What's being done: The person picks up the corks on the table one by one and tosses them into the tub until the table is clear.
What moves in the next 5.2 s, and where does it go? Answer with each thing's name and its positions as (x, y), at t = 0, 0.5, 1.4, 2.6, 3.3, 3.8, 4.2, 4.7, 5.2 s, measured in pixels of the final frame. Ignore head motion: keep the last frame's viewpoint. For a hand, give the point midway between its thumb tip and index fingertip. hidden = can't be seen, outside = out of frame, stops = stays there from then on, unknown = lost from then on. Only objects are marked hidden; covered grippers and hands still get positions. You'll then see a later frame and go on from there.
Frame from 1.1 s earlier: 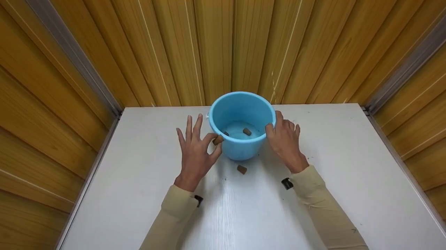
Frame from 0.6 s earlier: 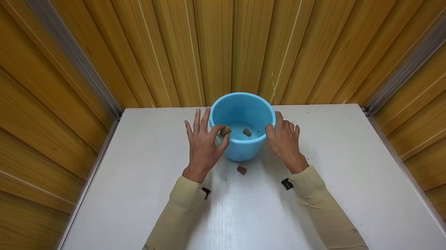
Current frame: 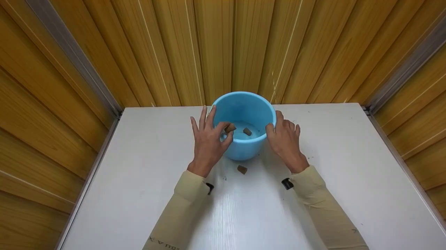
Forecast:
short brown cork: (231, 128) (231, 127) (252, 138) stops
left hand: (234, 130) (235, 129) (235, 132) (238, 159) (242, 168) (244, 170) (247, 174) stops

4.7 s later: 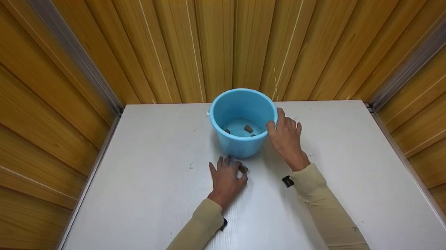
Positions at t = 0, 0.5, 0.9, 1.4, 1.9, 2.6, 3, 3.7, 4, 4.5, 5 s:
tapered brown cork: (243, 169) (242, 170) (240, 169) (234, 169) (226, 165) (223, 150) (226, 143) (232, 132) (233, 129) (234, 126) (234, 125)
left hand: (248, 174) (246, 173) (245, 173) (237, 172) (229, 170) (224, 153) (228, 146) (234, 134) (235, 131) (236, 129) (236, 127)

